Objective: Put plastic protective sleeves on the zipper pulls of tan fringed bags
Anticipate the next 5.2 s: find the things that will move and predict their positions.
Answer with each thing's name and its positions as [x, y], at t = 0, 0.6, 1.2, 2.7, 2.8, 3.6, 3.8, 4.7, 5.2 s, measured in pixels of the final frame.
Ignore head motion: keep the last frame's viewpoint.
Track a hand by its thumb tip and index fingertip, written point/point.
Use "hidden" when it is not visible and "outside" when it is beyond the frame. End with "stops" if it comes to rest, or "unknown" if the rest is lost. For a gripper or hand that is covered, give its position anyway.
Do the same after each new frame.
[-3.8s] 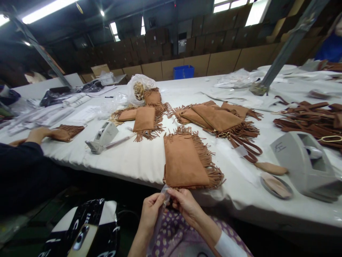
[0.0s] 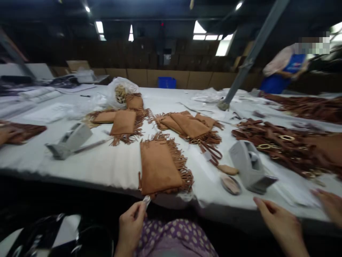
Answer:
long clear plastic strap sleeve: [146, 202] [148, 201] [148, 205] [140, 208] [141, 208] [148, 228] [148, 223] [175, 207] [175, 207]
left hand: [146, 206]/[147, 212] [142, 208]/[148, 207] [141, 204]/[146, 201] [138, 204]/[137, 206] [139, 204]/[135, 206] [135, 199]/[144, 203] [150, 189]/[153, 190] [153, 186]/[154, 186] [166, 189]/[168, 182]
right hand: [251, 198]/[252, 203] [142, 199]/[148, 212] [144, 200]/[150, 211] [141, 202]/[138, 216] [142, 200]/[139, 217] [154, 194]/[153, 210] [158, 194]/[165, 209] [165, 185]/[159, 177] [169, 183]/[165, 184]

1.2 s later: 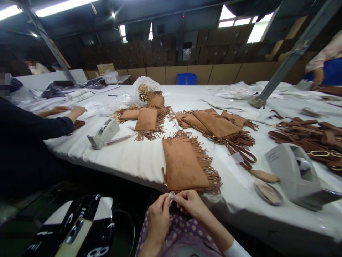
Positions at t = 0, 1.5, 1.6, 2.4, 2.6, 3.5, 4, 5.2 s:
long clear plastic strap sleeve: [171, 200] [163, 201] [164, 201] [171, 221] [171, 216] [197, 208] stops
left hand: [169, 198]/[173, 196] [167, 197]/[164, 199] [168, 198]/[163, 198] [163, 192]/[170, 197] [177, 186]/[179, 187] [180, 182]/[181, 183] [195, 188]/[196, 181] [202, 178]/[200, 176]
right hand: [172, 194]/[177, 206] [171, 195]/[167, 208] [172, 194]/[168, 209] [182, 190]/[180, 206] [187, 191]/[194, 207] [192, 184]/[185, 175] [199, 182]/[194, 183] [271, 194]/[267, 190]

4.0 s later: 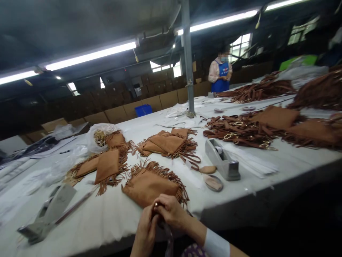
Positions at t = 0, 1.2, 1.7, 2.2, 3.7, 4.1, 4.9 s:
tan fringed bag: [151, 188] [152, 188] [152, 187] [152, 187] [145, 188] stops
small clear plastic zipper sleeve: [188, 164] [188, 164] hidden hidden [162, 199] [166, 180] [162, 181]
left hand: [156, 213]/[158, 205] [163, 198]/[164, 197] [162, 196]/[165, 202] [161, 195]/[163, 202] [157, 196]/[161, 197] [159, 197]/[163, 199] [161, 200]/[162, 191]
right hand: [156, 206]/[153, 209] [212, 181]/[210, 179] unknown

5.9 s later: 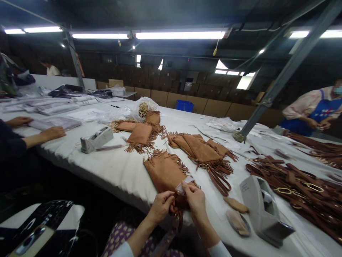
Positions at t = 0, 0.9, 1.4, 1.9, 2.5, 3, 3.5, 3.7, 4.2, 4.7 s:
tan fringed bag: [167, 175] [168, 174] [170, 180] [170, 178] [171, 181] stops
small clear plastic zipper sleeve: [184, 186] [181, 190] [155, 225] [163, 221] [162, 226] [158, 225] [159, 215] stops
left hand: [175, 195]/[178, 198] [169, 194]/[166, 189] [161, 214]/[161, 226] [165, 215]/[164, 219] [167, 209]/[165, 215] [164, 209]/[162, 213] [160, 215]/[160, 229] [165, 211]/[163, 221] [163, 209]/[162, 216] [162, 212]/[161, 213]
right hand: [183, 181]/[183, 193] [173, 196]/[173, 199] [167, 218]/[161, 210] [175, 213]/[168, 203] [172, 223]/[170, 223] [165, 211]/[168, 223] [164, 211]/[166, 224] [163, 212]/[162, 220] [163, 211]/[164, 221] [162, 213]/[163, 221]

